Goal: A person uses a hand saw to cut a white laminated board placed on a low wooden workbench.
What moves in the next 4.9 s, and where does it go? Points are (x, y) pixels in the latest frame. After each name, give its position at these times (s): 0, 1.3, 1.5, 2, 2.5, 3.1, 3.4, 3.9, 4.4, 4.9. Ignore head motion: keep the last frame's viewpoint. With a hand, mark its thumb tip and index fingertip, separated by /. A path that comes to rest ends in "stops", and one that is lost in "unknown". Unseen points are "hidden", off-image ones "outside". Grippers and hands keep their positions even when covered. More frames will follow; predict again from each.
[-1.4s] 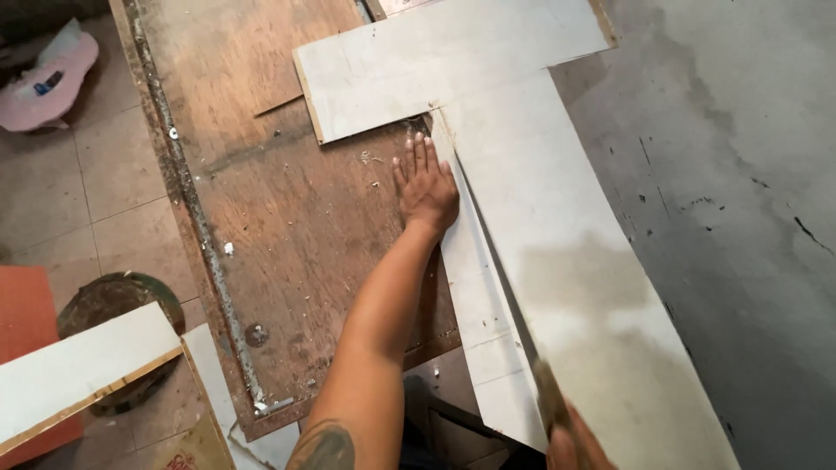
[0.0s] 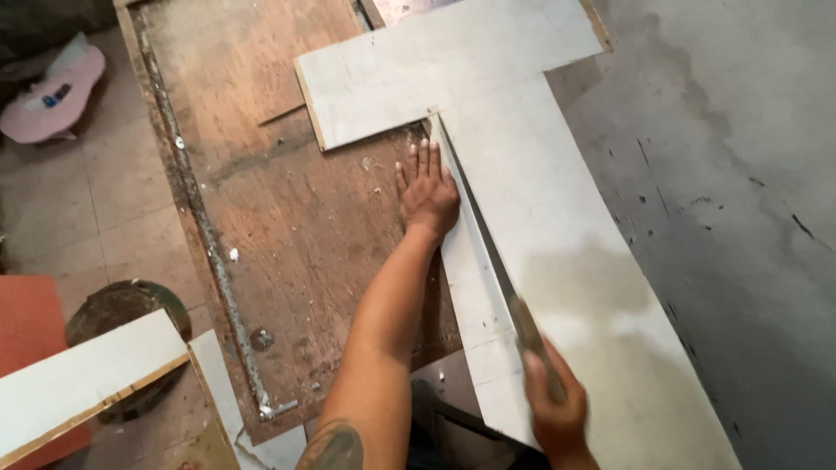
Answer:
hand saw with wooden handle: (502, 274) (499, 266) (521, 302) (501, 267) (528, 314) (518, 284) (511, 272) (529, 315) (510, 264) (525, 267)
T-shaped white laminated board: (529, 211) (531, 207) (531, 214) (533, 209) (536, 216) (531, 212) (530, 214) (539, 238) (537, 212) (530, 208)
left hand: (448, 173)/(432, 146) (448, 168)/(432, 142) (447, 170)/(432, 144) (451, 169)/(435, 144) (452, 170)/(436, 143) (451, 169)/(434, 143) (449, 173)/(432, 147) (453, 179)/(438, 154) (455, 171)/(437, 145) (455, 157)/(437, 144)
right hand: (536, 378)/(538, 349) (535, 360)/(538, 333) (555, 390)/(558, 371) (531, 364)/(537, 336) (564, 403)/(560, 378) (555, 380)/(557, 357) (552, 364)/(553, 342) (567, 388)/(563, 369) (548, 347)/(548, 327) (583, 370)/(585, 326)

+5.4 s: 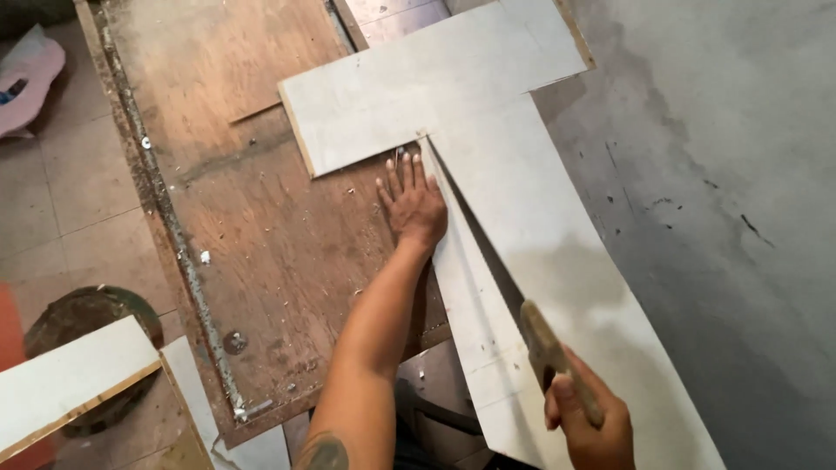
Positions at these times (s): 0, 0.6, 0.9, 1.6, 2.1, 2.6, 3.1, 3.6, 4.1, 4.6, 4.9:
hand saw with wooden handle: (511, 290) (522, 296) (525, 301) (535, 290) (525, 287) (526, 300) (517, 293) (532, 331) (497, 296) stops
left hand: (432, 179)/(411, 157) (436, 179)/(420, 156) (440, 187)/(425, 164) (446, 182)/(430, 160) (446, 181)/(430, 159) (443, 180)/(427, 158) (440, 180)/(424, 157) (438, 178)/(422, 154) (432, 175)/(416, 154) stops
right hand: (562, 382)/(558, 354) (580, 385)/(578, 348) (581, 379)/(577, 345) (589, 371)/(591, 334) (574, 363)/(578, 327) (573, 386)/(570, 357) (568, 391)/(567, 366) (577, 426)/(569, 399) (541, 387)/(536, 359) (543, 404)/(542, 376) (541, 406)/(543, 377)

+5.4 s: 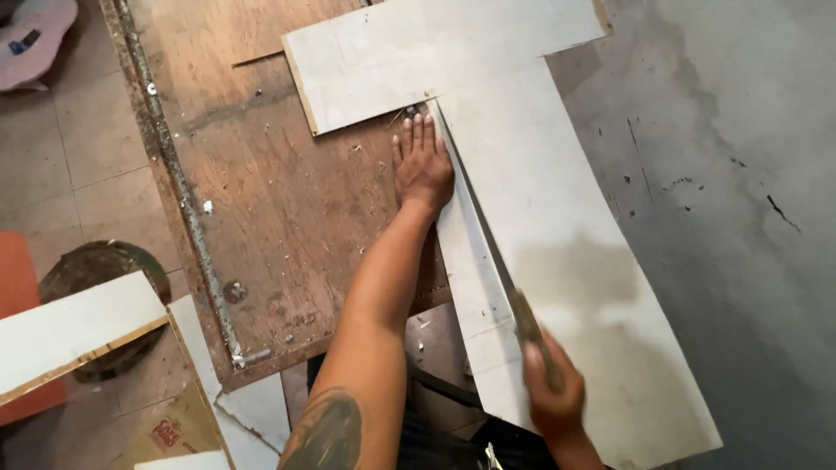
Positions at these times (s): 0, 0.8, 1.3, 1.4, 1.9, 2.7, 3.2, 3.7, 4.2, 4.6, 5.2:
hand saw with wooden handle: (503, 269) (518, 294) (526, 308) (516, 303) (500, 298) (508, 289) (504, 273) (506, 260) (515, 284) (524, 311) (513, 292)
left hand: (443, 143)/(426, 118) (444, 153)/(434, 141) (453, 199)/(440, 180) (449, 193)/(438, 171) (450, 192)/(427, 177) (461, 184)/(449, 157) (465, 188)/(454, 157) (466, 187)/(454, 157) (462, 187)/(451, 157) (460, 168)/(451, 159) (456, 145)/(446, 117)

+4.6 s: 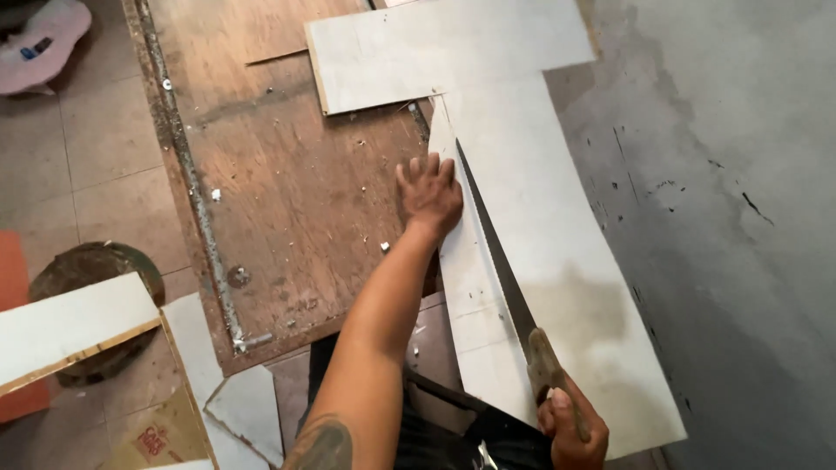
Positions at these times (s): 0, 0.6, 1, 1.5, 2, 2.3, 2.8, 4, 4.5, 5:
hand saw with wooden handle: (519, 307) (508, 287) (510, 288) (500, 261) (509, 290) (502, 263) (511, 296) (513, 305) (520, 314) (511, 305)
T-shaped white laminated board: (520, 193) (523, 198) (521, 194) (516, 190) (520, 198) (519, 197) (522, 199) (522, 212) (522, 206) (520, 204)
left hand: (457, 174)/(449, 166) (454, 153)/(444, 129) (455, 151)/(444, 128) (453, 153)/(443, 130) stops
right hand: (559, 396)/(551, 371) (541, 376)/(537, 351) (543, 379)/(539, 352) (535, 355)/(533, 331) (543, 375)/(538, 351) (532, 351)/(531, 326) (546, 386)/(542, 361) (548, 388)/(541, 363) (559, 400)/(548, 376) (542, 389)/(540, 366)

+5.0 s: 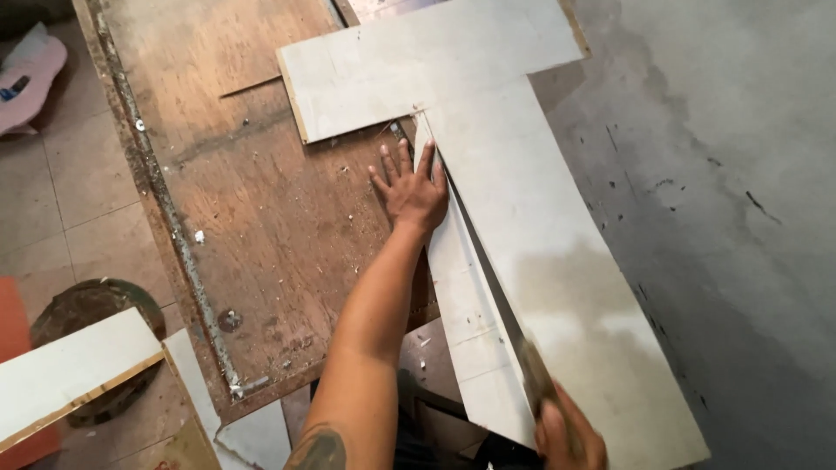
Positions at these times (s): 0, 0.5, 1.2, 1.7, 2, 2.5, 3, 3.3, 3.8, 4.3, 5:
hand saw with wooden handle: (509, 319) (491, 276) (515, 321) (488, 296) (514, 329) (498, 316) (492, 300) (507, 330) (510, 329) (510, 317) (506, 308)
right hand: (547, 408)/(544, 381) (531, 360)/(528, 336) (557, 415)/(546, 383) (518, 386)/(520, 353) (555, 423)/(540, 388) (531, 411)/(531, 377) (518, 388)/(518, 354) (545, 427)/(536, 391) (542, 426)/(541, 392) (543, 413)/(541, 378) (542, 397)/(538, 369)

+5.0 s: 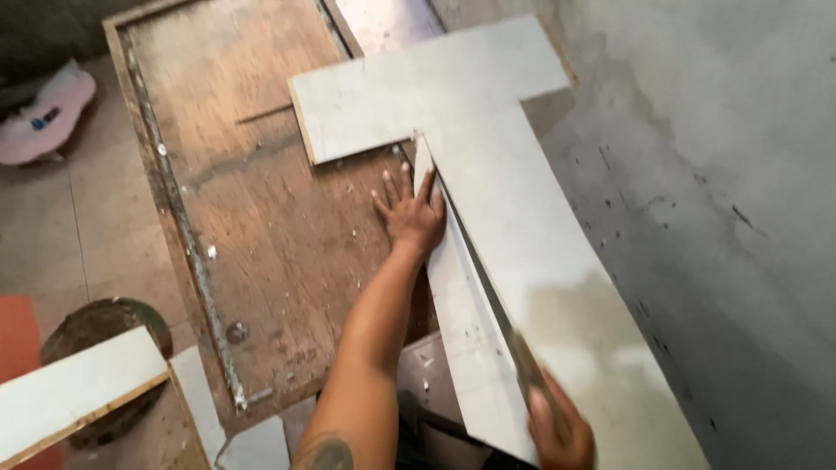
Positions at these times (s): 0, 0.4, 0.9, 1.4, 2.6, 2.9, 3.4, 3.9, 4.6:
hand saw with wooden handle: (502, 313) (498, 309) (507, 332) (506, 326) (507, 330) (482, 274) (482, 277) (490, 295) (492, 305)
right hand: (538, 399)/(535, 373) (531, 397)/(530, 368) (550, 427)/(541, 396) (545, 416)/(544, 390) (544, 419)/(538, 387) (506, 367)/(514, 337) (509, 368)/(514, 340) (516, 383)/(519, 355) (517, 394)/(520, 363)

